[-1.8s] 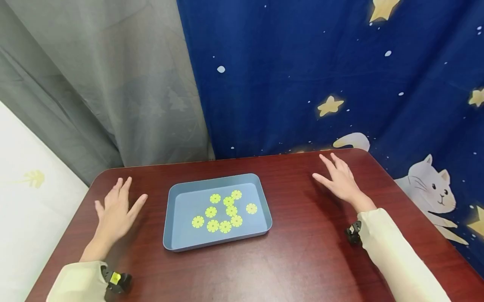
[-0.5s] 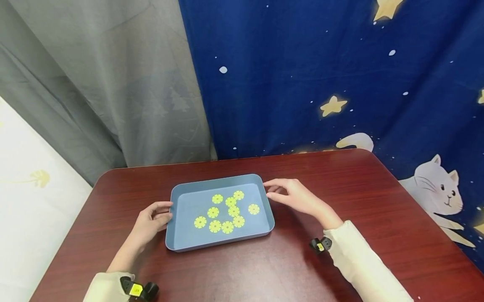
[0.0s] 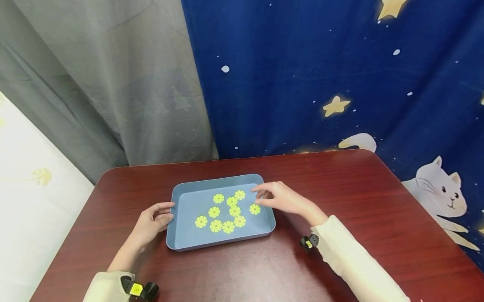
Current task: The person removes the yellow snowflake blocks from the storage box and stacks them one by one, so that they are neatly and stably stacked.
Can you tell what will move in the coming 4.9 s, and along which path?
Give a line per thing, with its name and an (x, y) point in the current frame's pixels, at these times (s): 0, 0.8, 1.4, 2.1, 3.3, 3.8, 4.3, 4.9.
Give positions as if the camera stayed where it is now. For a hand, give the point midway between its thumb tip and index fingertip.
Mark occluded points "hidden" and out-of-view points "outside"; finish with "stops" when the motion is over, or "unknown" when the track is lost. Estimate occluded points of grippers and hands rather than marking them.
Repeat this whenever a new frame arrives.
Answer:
right hand: (248, 198) (249, 204) (247, 206) (248, 210) (245, 210) (246, 210) (243, 208) (241, 201)

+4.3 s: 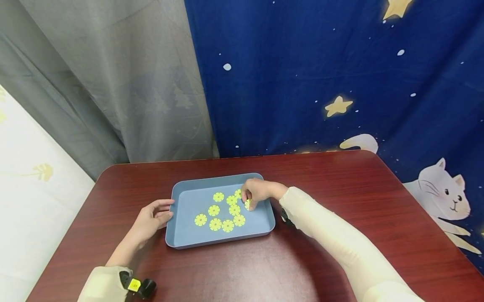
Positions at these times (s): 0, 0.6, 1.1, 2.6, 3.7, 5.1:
yellow snowflake block: (248, 205) (248, 202) (250, 199) (275, 196) (282, 204) (282, 207)
right hand: (243, 207) (241, 201) (242, 197) (268, 192) (277, 202) (272, 198)

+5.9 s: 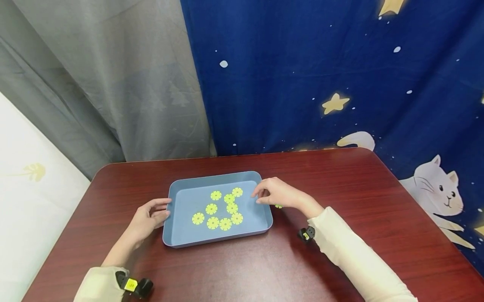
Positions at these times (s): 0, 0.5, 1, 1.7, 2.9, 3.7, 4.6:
right hand: (250, 200) (237, 210) (225, 212) (218, 221) stops

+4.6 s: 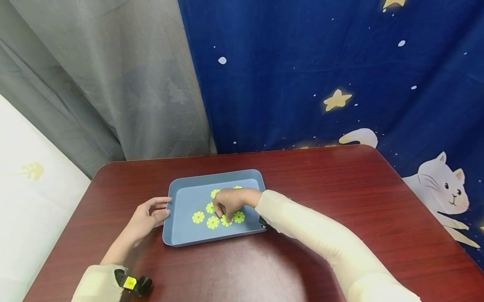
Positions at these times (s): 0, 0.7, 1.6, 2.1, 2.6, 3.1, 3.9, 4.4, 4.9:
yellow snowflake block: (226, 220) (225, 210) (244, 194) (258, 190) (273, 190) (282, 194) (281, 199) stops
right hand: (220, 220) (218, 209) (236, 191) (251, 187) (267, 187) (277, 191) (278, 195) stops

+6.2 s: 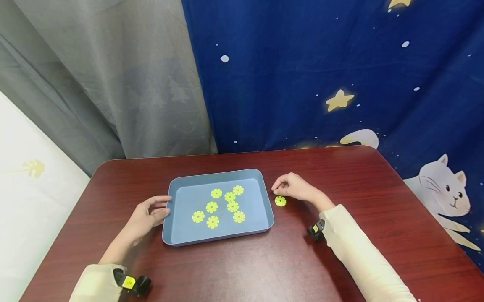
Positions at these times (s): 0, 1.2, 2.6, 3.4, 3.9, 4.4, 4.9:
right hand: (270, 193) (238, 208) (231, 217) (232, 219) (235, 219) (235, 219) (233, 214)

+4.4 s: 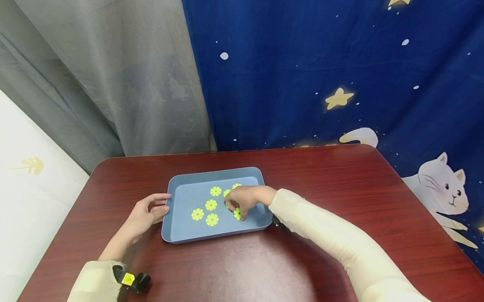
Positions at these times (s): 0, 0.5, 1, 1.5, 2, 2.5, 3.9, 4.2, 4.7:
yellow snowflake block: (238, 214) (238, 213) (238, 208) (244, 198) (258, 190) (271, 187) (280, 197) stops
right hand: (235, 217) (233, 212) (232, 205) (236, 196) (251, 187) (265, 184) (277, 193) stops

